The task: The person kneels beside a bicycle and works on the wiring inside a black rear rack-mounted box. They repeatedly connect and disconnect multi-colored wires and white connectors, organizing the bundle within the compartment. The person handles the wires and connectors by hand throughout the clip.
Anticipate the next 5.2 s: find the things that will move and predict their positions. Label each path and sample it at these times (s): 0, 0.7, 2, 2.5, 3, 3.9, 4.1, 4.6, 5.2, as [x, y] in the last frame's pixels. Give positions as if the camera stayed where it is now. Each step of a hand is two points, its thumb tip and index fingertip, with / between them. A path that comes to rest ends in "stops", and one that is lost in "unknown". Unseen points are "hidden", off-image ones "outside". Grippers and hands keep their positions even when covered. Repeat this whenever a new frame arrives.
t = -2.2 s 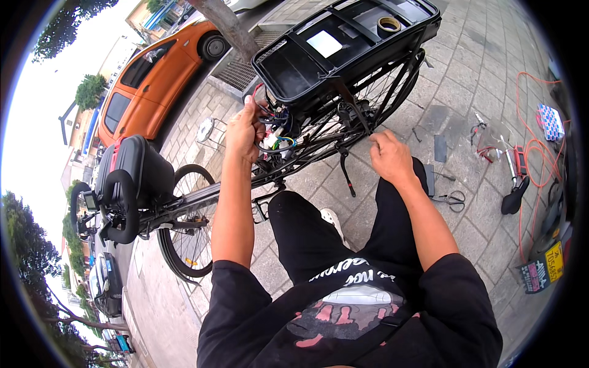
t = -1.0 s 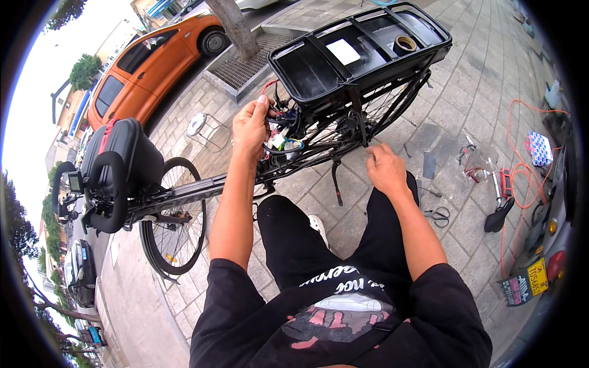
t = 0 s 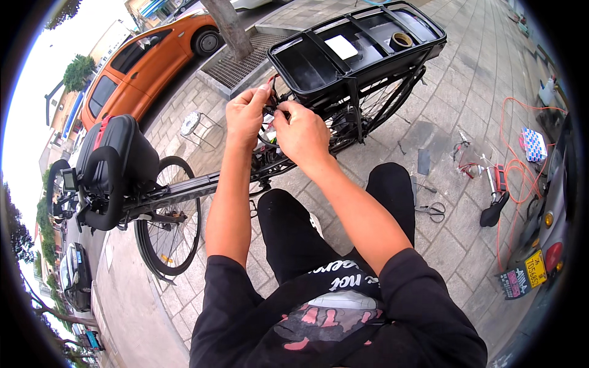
bundle of multi-colored wires with white connectors: [271, 124] [267, 121] [270, 87] [273, 88] [262, 84] [290, 82] [291, 81] [295, 77] [297, 91]
left hand: [265, 85]/[271, 91] [260, 84]/[267, 89] [283, 92]/[267, 84] [286, 87]/[281, 80] [286, 103]/[257, 78] [299, 113]/[289, 92] [302, 108]/[293, 94] [306, 103]/[302, 98] [303, 107]/[298, 93]
right hand: [277, 112]/[280, 111] [276, 109]/[279, 111] [304, 92]/[291, 85] [303, 112]/[246, 92] [277, 81]/[244, 73] [300, 86]/[294, 71] [295, 75]/[292, 65] [299, 81]/[279, 71] [291, 94]/[295, 80]

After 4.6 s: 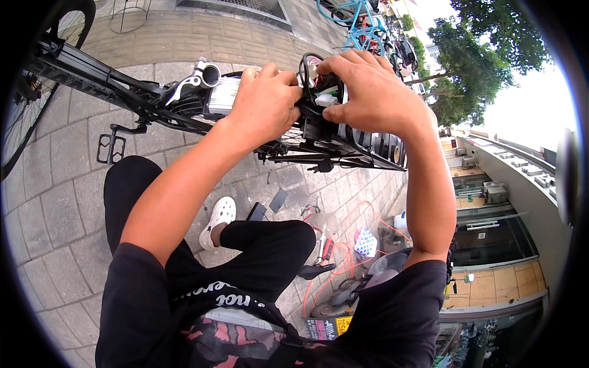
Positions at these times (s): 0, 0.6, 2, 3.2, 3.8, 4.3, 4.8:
bundle of multi-colored wires with white connectors: [321, 87] [309, 98] [310, 101] [314, 100] [315, 104] [315, 112] [312, 113]
left hand: [292, 109]/[292, 99] [288, 110]/[298, 94] [284, 113]/[299, 66] [289, 119]/[295, 94] [297, 100]/[296, 94] [298, 99]/[295, 97] [297, 110]/[299, 98]
right hand: [332, 102]/[327, 72] [312, 102]/[327, 96] [313, 137]/[318, 107] [323, 134]/[323, 115] [320, 103]/[321, 88] [326, 103]/[332, 96] [321, 99]/[334, 97]

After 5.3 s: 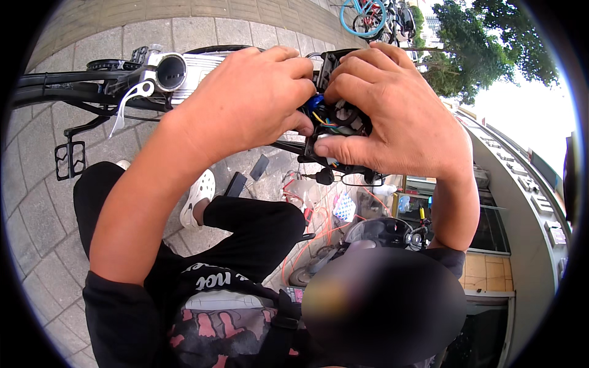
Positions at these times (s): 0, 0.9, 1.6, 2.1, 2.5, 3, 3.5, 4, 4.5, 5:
left hand: [298, 123]/[302, 90] [310, 106]/[300, 92] [305, 101]/[298, 90] [301, 104]/[300, 94] [305, 104]/[311, 89] [303, 103]/[309, 91] [300, 106]/[308, 95] [309, 167]/[307, 95] [326, 153]/[308, 93] [324, 141]/[310, 89]
right hand: [329, 134]/[341, 98] [352, 133]/[341, 102] [351, 138]/[345, 105] [352, 141]/[344, 113] [365, 117]/[362, 79] [366, 81]/[359, 76] [351, 104]/[360, 94] [360, 111]/[364, 103] [354, 134]/[357, 98] [347, 114]/[349, 100]

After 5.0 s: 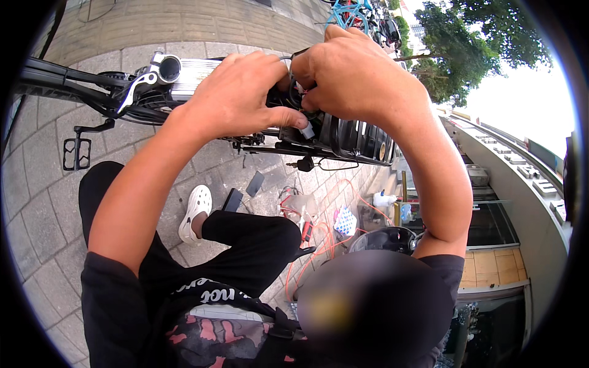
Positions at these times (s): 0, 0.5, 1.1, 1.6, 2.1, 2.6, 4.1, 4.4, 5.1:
bundle of multi-colored wires with white connectors: [299, 98] [310, 94] [312, 93] [308, 88] [300, 91] [302, 93] [296, 89] [298, 91] [304, 90]
left hand: [297, 126]/[281, 85] [302, 127]/[298, 77] [309, 113]/[301, 77] [309, 106]/[295, 71] [293, 99]/[292, 71] [294, 119]/[295, 72] [260, 103]/[271, 73] [269, 105]/[271, 80] [278, 96]/[269, 87]
right hand: [312, 99]/[314, 88] [349, 73]/[343, 59] [344, 102]/[355, 86] [372, 106]/[365, 99] [370, 109]/[361, 106] [362, 108]/[357, 109] [359, 109]/[355, 110] stops

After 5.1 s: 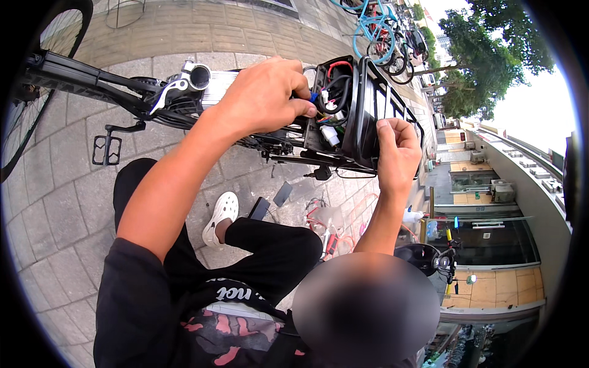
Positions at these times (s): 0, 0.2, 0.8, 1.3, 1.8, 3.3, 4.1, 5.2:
bundle of multi-colored wires with white connectors: [329, 101] [327, 102] [327, 99] [324, 97] [320, 96] [309, 95] [319, 100] [325, 99]
left hand: [305, 107]/[296, 98] [300, 105]/[297, 97] [300, 110]/[301, 104] [280, 88]/[307, 66] [272, 70]/[289, 50] [285, 70]/[287, 63] [290, 96]/[296, 79] [301, 77]/[310, 66]
right hand: [382, 120]/[383, 123] [381, 121]/[382, 123] [378, 118]/[377, 122] [296, 163]/[300, 137] [294, 151]/[301, 111] [281, 154]/[292, 131] [289, 161]/[298, 132] [298, 161]/[304, 137]

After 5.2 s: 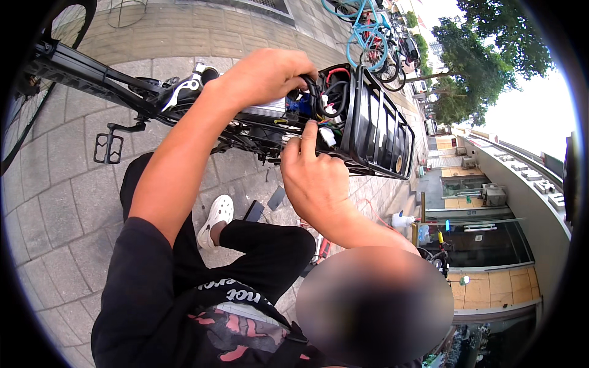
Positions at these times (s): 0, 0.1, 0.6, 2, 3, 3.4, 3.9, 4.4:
left hand: [302, 84]/[311, 74] [297, 86]/[305, 75] [312, 91]/[291, 93] [314, 84]/[305, 82] [303, 105]/[308, 96] [310, 102]/[313, 94] [307, 98]/[309, 91] [297, 90]/[307, 82]
right hand: [298, 163]/[303, 140] [301, 165]/[306, 143] [303, 166]/[308, 140] [299, 162]/[310, 142] [320, 168]/[316, 144] [331, 161]/[328, 139] [336, 135]/[339, 131] [330, 142]/[328, 137]

